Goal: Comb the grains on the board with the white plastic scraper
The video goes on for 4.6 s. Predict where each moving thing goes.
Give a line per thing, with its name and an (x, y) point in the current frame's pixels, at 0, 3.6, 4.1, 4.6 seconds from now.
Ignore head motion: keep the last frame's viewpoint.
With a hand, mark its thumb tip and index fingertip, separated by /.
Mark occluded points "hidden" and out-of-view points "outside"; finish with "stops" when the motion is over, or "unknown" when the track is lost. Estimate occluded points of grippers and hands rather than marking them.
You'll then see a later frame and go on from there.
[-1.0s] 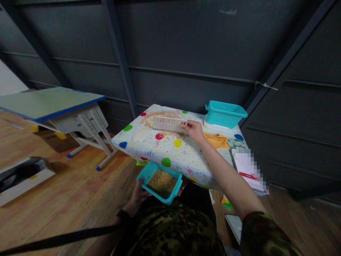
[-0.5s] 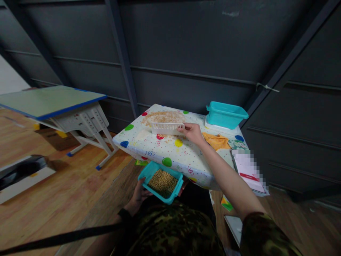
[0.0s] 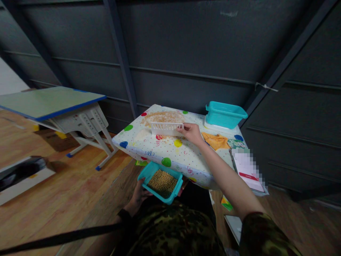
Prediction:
white slotted plastic scraper: (167, 129) (165, 138) (169, 142) (184, 148)
teal plastic tub of soybeans: (161, 182) (149, 183) (156, 183) (156, 182)
small clump of tan grains: (164, 137) (162, 148) (160, 153) (160, 153)
left hand: (144, 179)/(149, 181) (130, 184)/(130, 180) (135, 182)/(135, 180) (136, 181)/(136, 178)
right hand: (176, 128)/(183, 133) (174, 137)/(180, 141) (178, 143)/(190, 152) (194, 152)/(206, 164)

